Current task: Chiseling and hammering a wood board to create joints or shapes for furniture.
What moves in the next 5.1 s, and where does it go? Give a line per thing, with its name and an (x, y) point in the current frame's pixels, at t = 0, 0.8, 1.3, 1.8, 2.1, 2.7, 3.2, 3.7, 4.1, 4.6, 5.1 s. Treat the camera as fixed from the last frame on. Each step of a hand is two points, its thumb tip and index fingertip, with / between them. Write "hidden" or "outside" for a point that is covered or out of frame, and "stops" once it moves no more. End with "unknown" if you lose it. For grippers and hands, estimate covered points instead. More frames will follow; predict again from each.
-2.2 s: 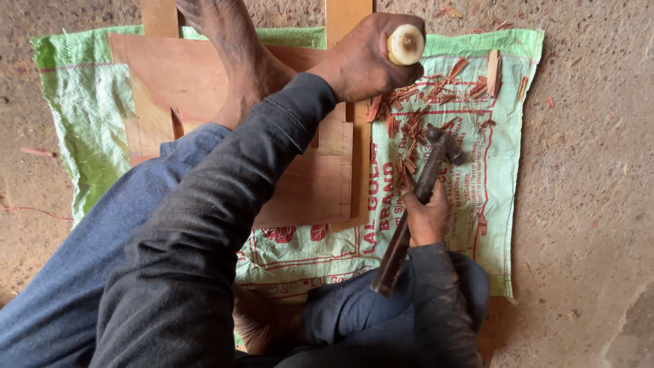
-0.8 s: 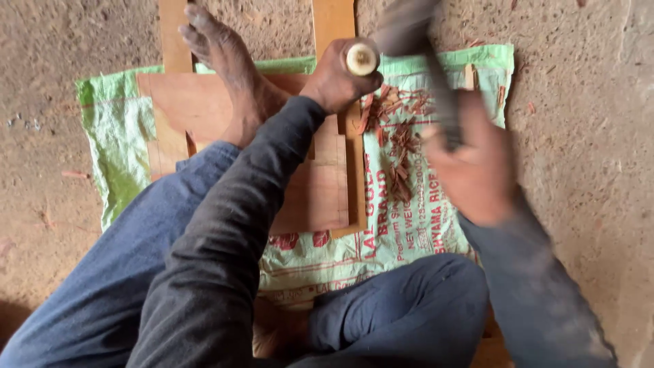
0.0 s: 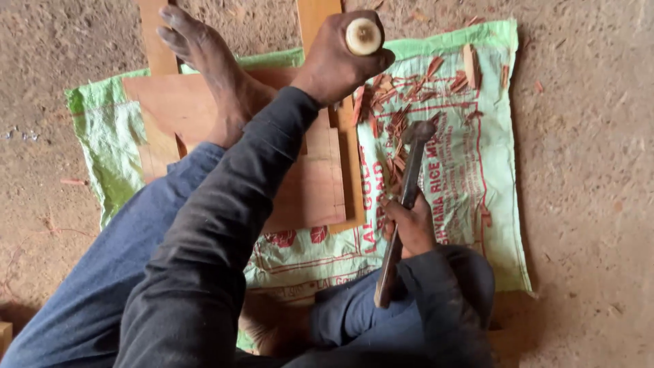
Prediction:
wooden-handled chisel: (363, 37) (364, 45) (367, 49) (353, 43) (343, 41) (356, 47) (353, 44) (355, 53) (351, 32) (354, 48) (347, 56)
ball-peen hammer: (408, 194) (399, 193) (455, 136) (440, 76) (395, 91) (400, 195) (398, 192) (513, 124) (433, 162) (539, 111) (555, 102)
left hand: (393, 51)/(376, 42) (384, 65)/(372, 50) (383, 67)/(372, 58) (373, 66)/(368, 48) (373, 71)/(367, 55) (381, 65)/(366, 57) (376, 65)/(363, 55) (376, 71)/(362, 63) (372, 54)/(364, 40) (374, 66)/(365, 57) (368, 72)/(358, 62)
right hand: (385, 199)/(395, 189) (376, 199)/(386, 189) (417, 165)/(439, 146) (430, 110)/(456, 95) (401, 128)/(418, 103) (377, 201)/(388, 191) (375, 200)/(383, 188) (470, 112)/(503, 87) (405, 181)/(423, 167) (472, 124)/(513, 109) (501, 113)/(530, 89)

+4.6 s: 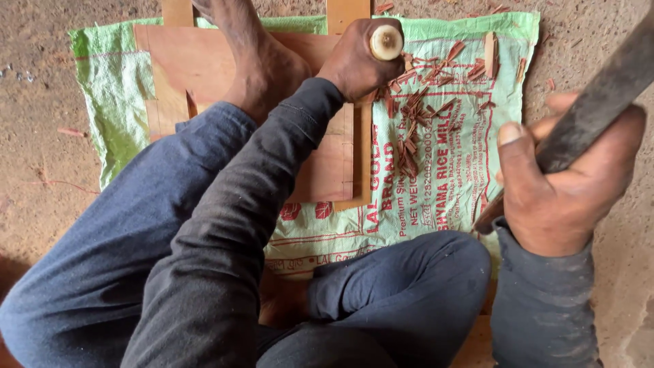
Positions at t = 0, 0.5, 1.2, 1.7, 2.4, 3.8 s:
wooden-handled chisel: (385, 43) (376, 50) (385, 42) (388, 46) (358, 36) (402, 6)
ball-peen hammer: (582, 121) (597, 113) (430, 170) (503, 134) (415, 119) (430, 156)
left hand: (403, 63)/(395, 52) (396, 68)/(386, 57) (403, 63)/(392, 55) (403, 71)/(394, 60) (377, 44)/(379, 32) (436, 37)/(411, 19)
right hand: (510, 128)/(555, 117) (539, 120)/(571, 99) (405, 191)/(418, 180) (456, 157)/(484, 142) (399, 154)/(417, 132) (409, 159)/(419, 152)

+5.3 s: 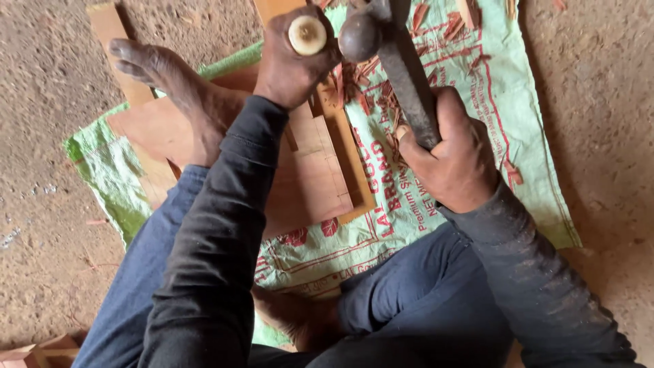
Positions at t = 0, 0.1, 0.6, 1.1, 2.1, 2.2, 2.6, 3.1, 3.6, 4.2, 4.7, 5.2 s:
wooden-handled chisel: (307, 36) (308, 36) (303, 33) (298, 29) (302, 2) outside (302, 1) (306, 20) (297, 24) (295, 44) (269, 17) (169, 79)
ball-peen hammer: (411, 92) (413, 90) (366, 89) (375, 91) (422, 133) (424, 125) (418, 118) (417, 88) (358, 81) (431, 94) (407, 120) (455, 131)
left hand: (339, 50)/(329, 46) (340, 51)/(329, 48) (330, 71)/(335, 40) (327, 56)/(315, 23) (345, 6)/(323, 12) (346, 11)/(322, 14) (343, 9)/(323, 12) (344, 30)/(324, 28) (317, 29)/(308, 8) (328, 54)/(313, 54) (284, 7)/(290, 6) (269, 95)/(278, 77)
right hand: (402, 127)/(426, 105) (405, 126)/(426, 101) (381, 123)/(399, 101) (381, 126)/(398, 106) (395, 151)/(406, 134) (398, 148)/(408, 133) (394, 147)/(407, 133) (401, 127)/(422, 114) (375, 118)/(386, 92) (407, 133)/(433, 122) (385, 152)/(403, 135) (432, 134)/(441, 121)

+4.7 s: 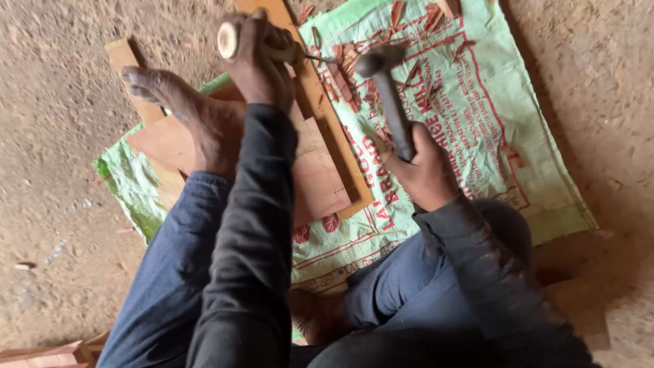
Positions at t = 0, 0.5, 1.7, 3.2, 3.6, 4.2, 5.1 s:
wooden-handled chisel: (261, 47) (186, 109) (74, 249) (82, 179) (131, 155) (221, 111) (252, 113)
ball-peen hammer: (396, 123) (447, 128) (406, 105) (406, 105) (406, 105) (406, 105) (417, 109)
left hand: (273, 37)/(277, 36) (274, 115)/(281, 99) (126, 197)/(120, 184) (119, 165)/(95, 160) unknown
right hand: (380, 155)/(396, 138) (424, 133)/(432, 121) (356, 128)/(355, 114) (356, 119)/(355, 102) (386, 126)/(389, 107) (421, 124)/(439, 102) (425, 135)/(440, 113)

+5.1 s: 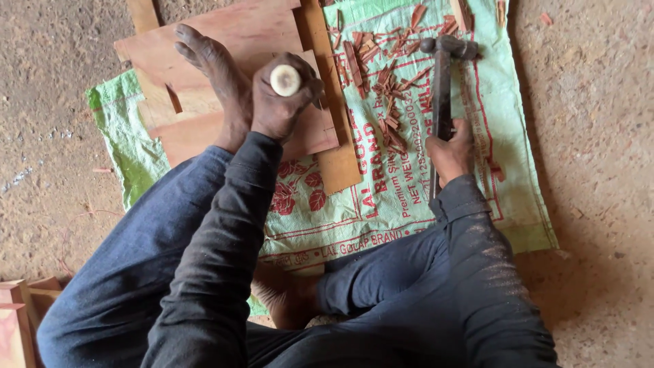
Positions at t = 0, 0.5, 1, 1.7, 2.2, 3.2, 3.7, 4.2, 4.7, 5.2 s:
wooden-handled chisel: (286, 81) (298, 84) (316, 82) (281, 100) (285, 106) (301, 109) (310, 106) (305, 94) (280, 89) (282, 100)
ball-peen hammer: (441, 107) (419, 109) (500, 133) (387, 182) (381, 179) (446, 139) (401, 136) (387, 178) (424, 183) (416, 178)
left hand: (315, 88)/(305, 81) (326, 88)/(314, 86) (335, 93)/(327, 84) (311, 103)/(297, 102) (313, 111)/(299, 110) (325, 114)/(313, 109) (329, 115)/(320, 98) (311, 96)/(300, 84) (322, 85)/(305, 88) (317, 94)/(301, 100)
right hand: (431, 140)/(446, 123) (396, 137)/(423, 109) (381, 138)/(392, 112) (374, 194)/(383, 184) (368, 193)/(377, 183) (402, 152)/(424, 127) (378, 144)/(393, 138) (372, 185)/(381, 173) (396, 178)/(405, 176) (390, 177)/(398, 173)

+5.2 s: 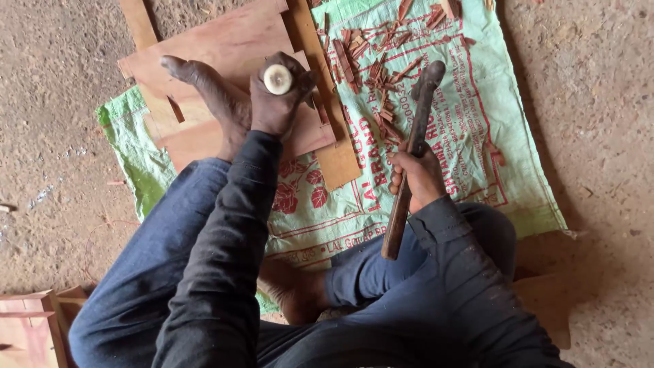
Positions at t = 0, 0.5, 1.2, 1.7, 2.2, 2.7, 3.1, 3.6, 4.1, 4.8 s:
wooden-handled chisel: (278, 80) (304, 72) (282, 48) (290, 93) (279, 75) (269, 60) (262, 49) (302, 50) (326, 47) (332, 59)
ball-peen hammer: (414, 151) (566, 103) (415, 163) (411, 147) (347, 122) (354, 121) (423, 161) (426, 152) (428, 151) (429, 146)
left hand: (313, 72)/(297, 78) (329, 76)/(318, 74) (292, 34)/(289, 43) (323, 86)/(309, 91) (336, 91)/(323, 80) (336, 100)/(323, 82) (287, 42)/(281, 44) (308, 27)/(298, 13) (352, 58)/(340, 45) (353, 65)/(339, 55)
right hand: (393, 155)/(401, 150) (430, 97)/(438, 87) (395, 172)/(403, 161) (389, 162)/(399, 152) (375, 131)/(383, 115) (385, 150)/(390, 130) (401, 167)/(412, 161) (405, 152)/(415, 150) stops

